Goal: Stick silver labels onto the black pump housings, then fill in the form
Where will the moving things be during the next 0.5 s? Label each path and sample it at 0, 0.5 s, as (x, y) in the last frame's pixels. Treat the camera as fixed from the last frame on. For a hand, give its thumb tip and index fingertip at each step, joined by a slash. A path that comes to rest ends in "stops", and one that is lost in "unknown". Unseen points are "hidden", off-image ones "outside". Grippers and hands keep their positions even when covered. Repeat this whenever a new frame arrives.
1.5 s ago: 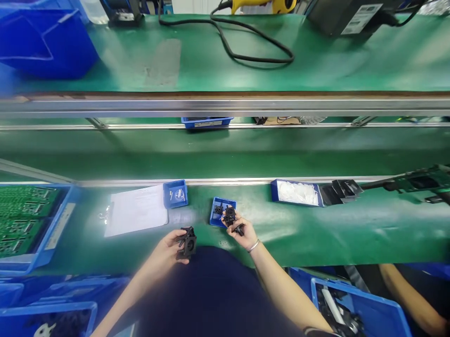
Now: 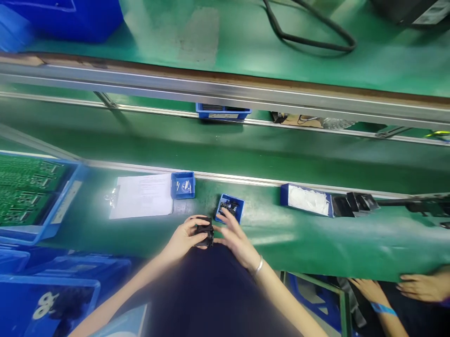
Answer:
right hand: (223, 229)/(224, 209) (212, 236)/(209, 221)

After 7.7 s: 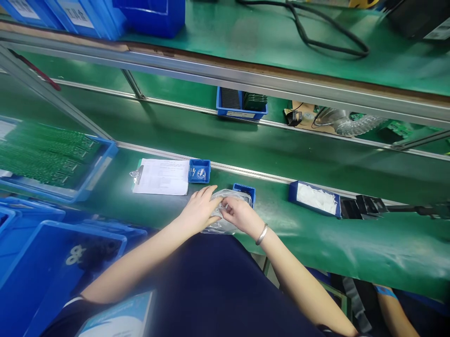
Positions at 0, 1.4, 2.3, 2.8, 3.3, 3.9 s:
clear plastic bag: (225, 210) (243, 205) stops
left hand: (218, 216)/(222, 200) (237, 213)/(239, 210) (235, 221)/(239, 212) (230, 217)/(233, 212) (230, 217)/(231, 213) (235, 217)/(233, 216)
right hand: (222, 210)/(222, 208) (251, 210)/(251, 201) (239, 222)/(234, 221) (240, 220)/(236, 224) (241, 219)/(239, 224) (272, 214)/(271, 220)

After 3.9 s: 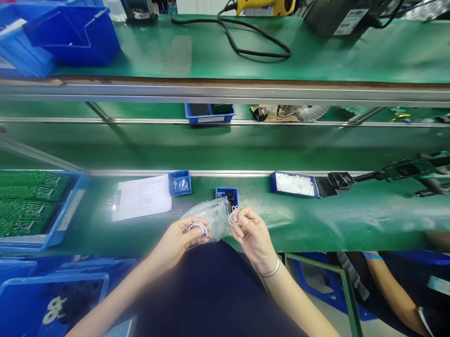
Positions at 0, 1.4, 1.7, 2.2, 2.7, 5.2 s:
white rubber ring: hidden hidden hidden (222, 219) (234, 206) hidden
right hand: (240, 216)/(240, 221) (210, 231)/(209, 232) (210, 230)/(212, 235) (227, 215)/(226, 221) (234, 201)/(235, 205) unknown

